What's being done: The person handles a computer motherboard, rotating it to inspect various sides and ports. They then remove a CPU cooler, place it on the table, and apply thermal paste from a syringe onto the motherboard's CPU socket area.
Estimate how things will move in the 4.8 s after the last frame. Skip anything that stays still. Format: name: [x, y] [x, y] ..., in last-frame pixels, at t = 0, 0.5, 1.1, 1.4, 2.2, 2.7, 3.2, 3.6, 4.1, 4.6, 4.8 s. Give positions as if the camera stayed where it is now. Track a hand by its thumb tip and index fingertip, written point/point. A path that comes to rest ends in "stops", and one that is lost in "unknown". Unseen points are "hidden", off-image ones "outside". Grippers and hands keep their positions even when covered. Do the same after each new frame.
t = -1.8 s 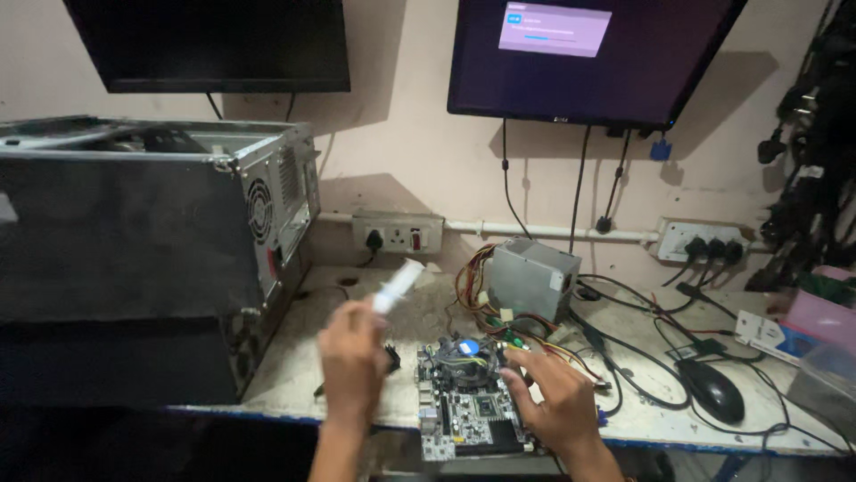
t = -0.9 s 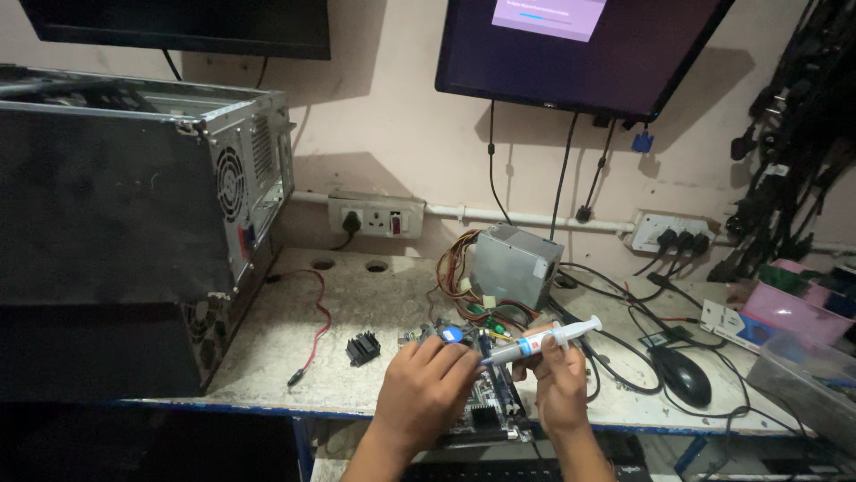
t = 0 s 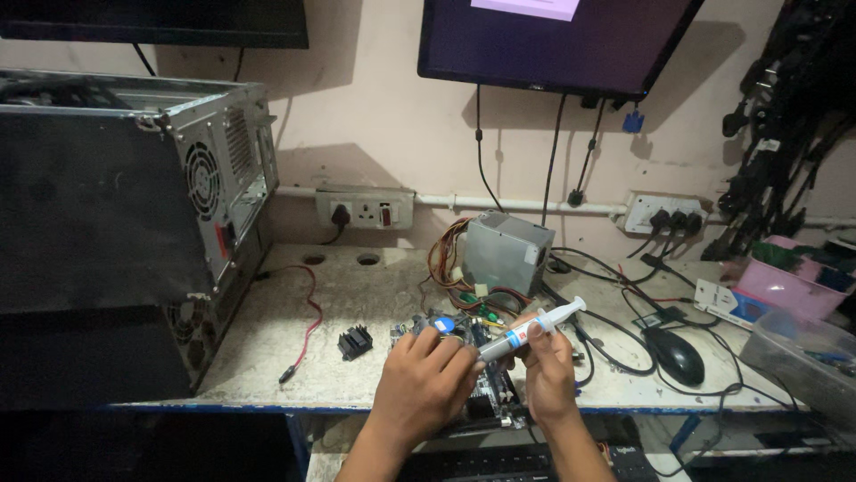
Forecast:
thermal paste syringe: [527, 332] [523, 332] [610, 311] [535, 317] [521, 325] [493, 333] [488, 338] stops
left hand: [481, 367]/[469, 357] [478, 368]/[468, 359] [452, 345]/[443, 340] [444, 335]/[433, 335] [417, 328]/[409, 337] [423, 331]/[412, 341] [423, 333]/[413, 341] [424, 333]/[414, 341] [427, 333]/[417, 340] stops
right hand: [540, 325]/[516, 328] [537, 325]/[516, 327] [624, 302]/[604, 303] [530, 317]/[521, 309] [591, 284]/[534, 338] [538, 290]/[494, 339] [521, 292]/[488, 340] stops

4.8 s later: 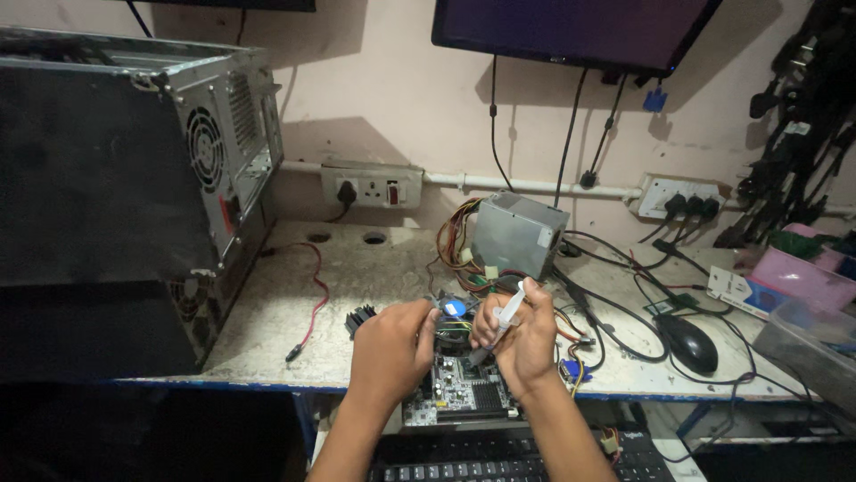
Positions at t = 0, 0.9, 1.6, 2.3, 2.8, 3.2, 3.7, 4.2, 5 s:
thermal paste syringe: [500, 324] [501, 324] [506, 319] [507, 321] [524, 311] [523, 313] [519, 316] [524, 306] [550, 281]
left hand: [435, 315]/[427, 320] [437, 315]/[427, 322] [437, 313]/[426, 319] [438, 313]/[430, 318] [448, 327]/[444, 311] [449, 340]/[456, 323] [453, 341]/[453, 328] [450, 343]/[457, 330] [432, 315]/[437, 297]
right hand: [534, 279]/[501, 325] [533, 279]/[499, 325] [530, 278]/[500, 325] [533, 278]/[504, 325] [587, 283]/[528, 315] [610, 294]/[543, 315] [600, 300]/[533, 321] [604, 298]/[531, 303] [575, 271]/[541, 261]

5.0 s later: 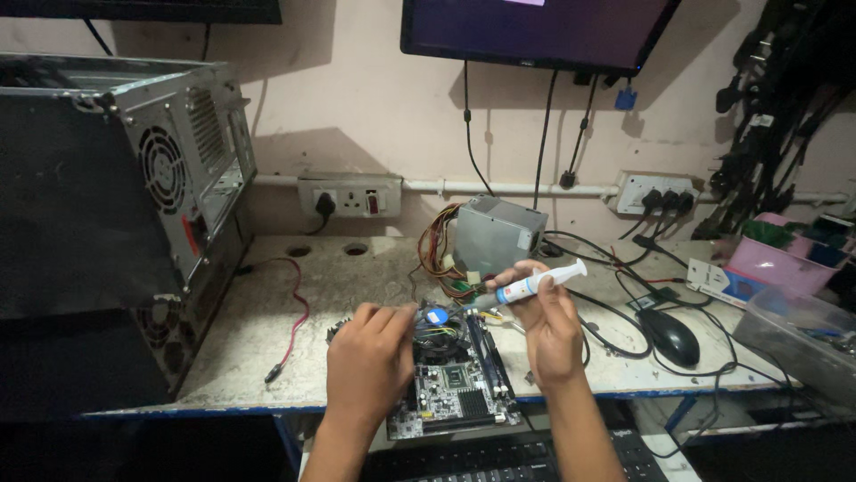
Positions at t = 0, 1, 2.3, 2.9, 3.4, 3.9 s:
thermal paste syringe: [524, 287] [516, 358] [516, 367] stops
left hand: [410, 329]/[413, 310] [408, 333]/[411, 311] [413, 333]/[414, 318] [414, 333]/[415, 319] [418, 336]/[417, 320] [440, 336]/[421, 304]
right hand: [551, 274]/[517, 265] [550, 370]/[516, 355] [497, 337]/[510, 337] [496, 337]/[509, 335] [497, 343]/[510, 343] [581, 355]/[568, 331]

